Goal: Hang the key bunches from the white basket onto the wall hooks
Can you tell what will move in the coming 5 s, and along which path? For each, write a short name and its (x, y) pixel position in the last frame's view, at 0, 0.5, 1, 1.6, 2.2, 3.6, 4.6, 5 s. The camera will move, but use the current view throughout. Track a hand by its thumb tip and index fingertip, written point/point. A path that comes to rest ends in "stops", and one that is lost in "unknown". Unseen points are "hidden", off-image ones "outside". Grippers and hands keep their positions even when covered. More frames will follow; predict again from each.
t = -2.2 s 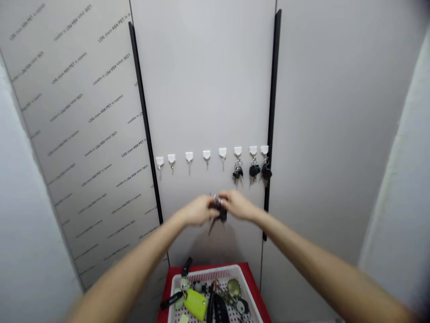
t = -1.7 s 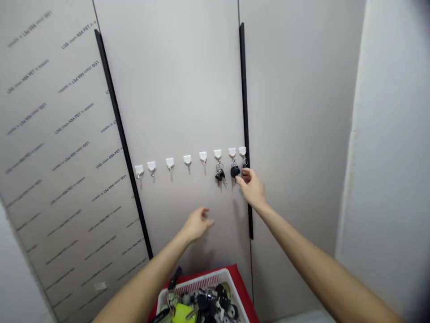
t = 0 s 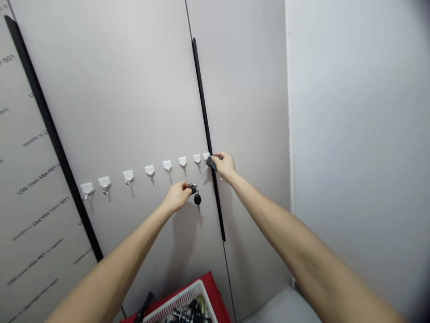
key bunch with neon green tag and black strap: outside outside outside outside outside outside (78, 263) (88, 271)
bunch of several black-headed keys: (196, 195) (186, 292) hidden hidden hidden hidden hidden hidden
dark key bunch with black fob: (212, 163) (186, 270) hidden hidden hidden hidden hidden hidden
left hand: (191, 191)/(192, 195) (190, 289)/(183, 292) (175, 300)/(172, 313) (129, 250)/(137, 283) outside (114, 306)/(123, 300) (81, 207)/(78, 217) (96, 257)/(97, 249)
right hand: (211, 158)/(211, 158) (181, 262)/(180, 257) (178, 288)/(184, 302) (161, 236)/(161, 268) outside (114, 314)/(122, 310) (77, 220)/(82, 224) (109, 262)/(111, 257)

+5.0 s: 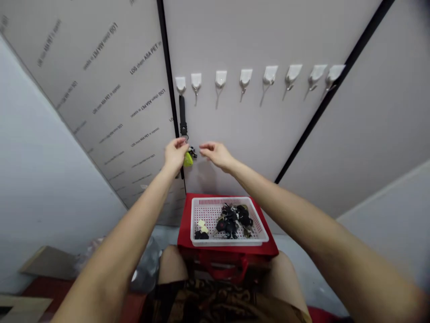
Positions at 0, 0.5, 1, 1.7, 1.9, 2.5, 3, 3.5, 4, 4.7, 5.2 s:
black fob with braided leather strap: hidden hidden hidden hidden hidden (225, 197) (211, 153) (200, 131) (197, 126) (199, 139) (197, 134)
left hand: (190, 147)/(187, 142) (220, 222)/(221, 218) (204, 201)/(208, 204) (196, 201)/(200, 203) (202, 209)/(207, 211) (225, 186)/(230, 194) (217, 138)/(217, 143) (199, 106)/(200, 110) (202, 144)/(198, 133) (203, 109)/(197, 88) (206, 212)/(210, 208)
right hand: (200, 154)/(199, 151) (233, 212)/(228, 211) (232, 224)/(233, 216) (225, 225)/(224, 216) (228, 218)/(222, 208) (232, 204)/(227, 201) (217, 134)/(216, 134) (195, 95)/(196, 97) (207, 124)/(205, 128) (224, 178)/(220, 180) (211, 234)/(206, 223)

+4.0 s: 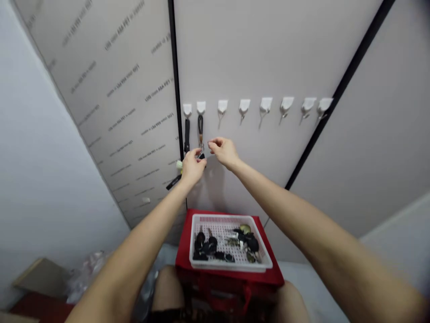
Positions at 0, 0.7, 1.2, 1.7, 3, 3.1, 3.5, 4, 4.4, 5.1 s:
black fob with braided leather strap: (201, 145) (202, 157) (200, 152) stops
key bunch with metal clip: hidden hidden (208, 240) (217, 244) (221, 135) (221, 139) (218, 142) stops
key bunch with brass ornament: (243, 231) (243, 231) (243, 231) (243, 231) (243, 231) (243, 231) (243, 231) hidden hidden (237, 213)
left hand: (205, 162)/(202, 153) (206, 132)/(201, 115) (207, 232)/(210, 227) (215, 250)/(218, 240) (221, 121)/(225, 127) (222, 124)/(224, 130) (224, 180)/(221, 170) (235, 245)/(237, 239) (212, 235)/(217, 235) (238, 229)/(239, 228)
right hand: (210, 145)/(208, 148) (225, 196)/(221, 198) (211, 256)/(207, 244) (226, 251)/(223, 248) (226, 109)/(221, 111) (225, 113)/(220, 115) (234, 187)/(229, 186) (246, 240)/(240, 236) (247, 234)/(246, 234) (239, 206)/(238, 199)

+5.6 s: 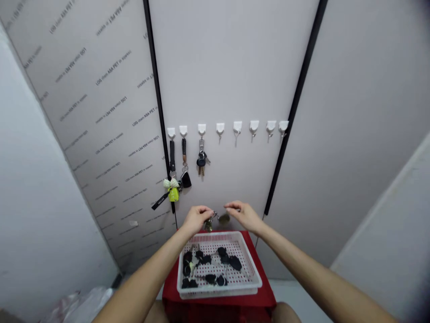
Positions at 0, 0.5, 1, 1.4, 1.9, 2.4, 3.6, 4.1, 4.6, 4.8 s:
key bunch with brass ornament: (216, 220) (218, 190) (220, 158) stops
small bunch of black-headed keys: (232, 261) (232, 261) (232, 261) (232, 261) (223, 255) (235, 177) (237, 149) stops
bunch of several black-headed keys: (202, 258) (202, 258) (202, 258) (202, 258) (202, 258) (202, 258) (201, 260) (203, 254) (234, 191) (254, 156)
left hand: (214, 214)/(215, 219) (219, 173)/(220, 175) (216, 155)/(218, 148) (217, 234)/(221, 225) (213, 257)/(218, 252) (231, 187)/(234, 175) (195, 263)/(200, 256) (199, 259)/(202, 254) (232, 201)/(231, 190) (254, 168)/(252, 154)
right hand: (226, 210)/(224, 209) (223, 175)/(223, 179) (222, 139)/(222, 141) (227, 219)/(224, 216) (229, 255)/(227, 257) (235, 171)/(236, 173) (207, 259)/(203, 255) (209, 256)/(206, 257) (238, 184)/(237, 187) (256, 148)/(255, 151)

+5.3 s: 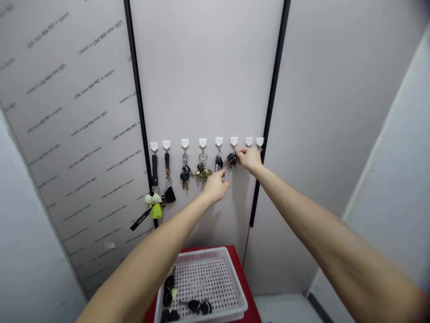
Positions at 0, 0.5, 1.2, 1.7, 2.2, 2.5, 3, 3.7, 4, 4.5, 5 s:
black-headed keys on ring: (200, 307) (193, 305) (212, 244) (243, 177) (247, 161) stops
dark key bunch with black fob: (168, 290) (168, 290) (168, 290) (168, 290) (168, 290) (168, 290) (165, 291) (205, 245) (238, 193) (261, 158) (259, 161)
left hand: (228, 184)/(226, 173) (184, 306)/(189, 294) (215, 253)/(217, 243) (237, 188)/(235, 178) (236, 190)/(235, 179) (187, 245)/(191, 235) (164, 266)/(171, 255) (205, 240)/(207, 238) (235, 204)/(236, 192) (256, 178)/(255, 167) (223, 212)/(222, 201)
right hand: (238, 151)/(235, 153) (201, 298)/(198, 291) (216, 240)/(217, 241) (245, 168)/(246, 169) (253, 154)/(251, 152) (231, 203)/(225, 198) (171, 283)/(170, 286) (206, 231)/(207, 233) (240, 184)/(240, 185) (266, 149)/(266, 150) (239, 199)/(234, 195)

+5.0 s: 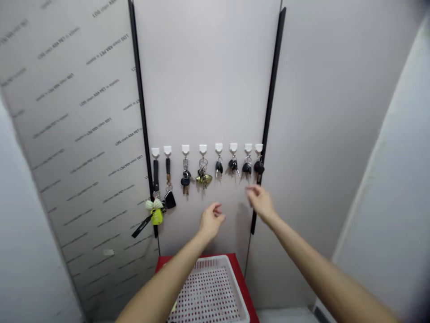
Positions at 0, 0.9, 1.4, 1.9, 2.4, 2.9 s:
key bunch with neon green tag and black strap: (155, 208) (155, 208) (152, 204) (150, 191) (189, 291) (185, 289)
black fob with braided leather strap: (169, 189) (169, 189) (168, 176) (164, 165) (206, 286) (199, 272)
key bunch with metal clip: (185, 179) (185, 179) (181, 178) (176, 164) (205, 267) (217, 277)
left hand: (223, 218)/(221, 206) (181, 188)/(162, 162) (168, 183)/(155, 173) (164, 156)/(164, 153) (200, 266)/(205, 258) (205, 175)/(201, 169)
right hand: (239, 205)/(233, 201) (188, 189)/(202, 159) (179, 176)/(183, 174) (179, 160)/(180, 164) (209, 263)/(210, 269) (220, 168)/(223, 161)

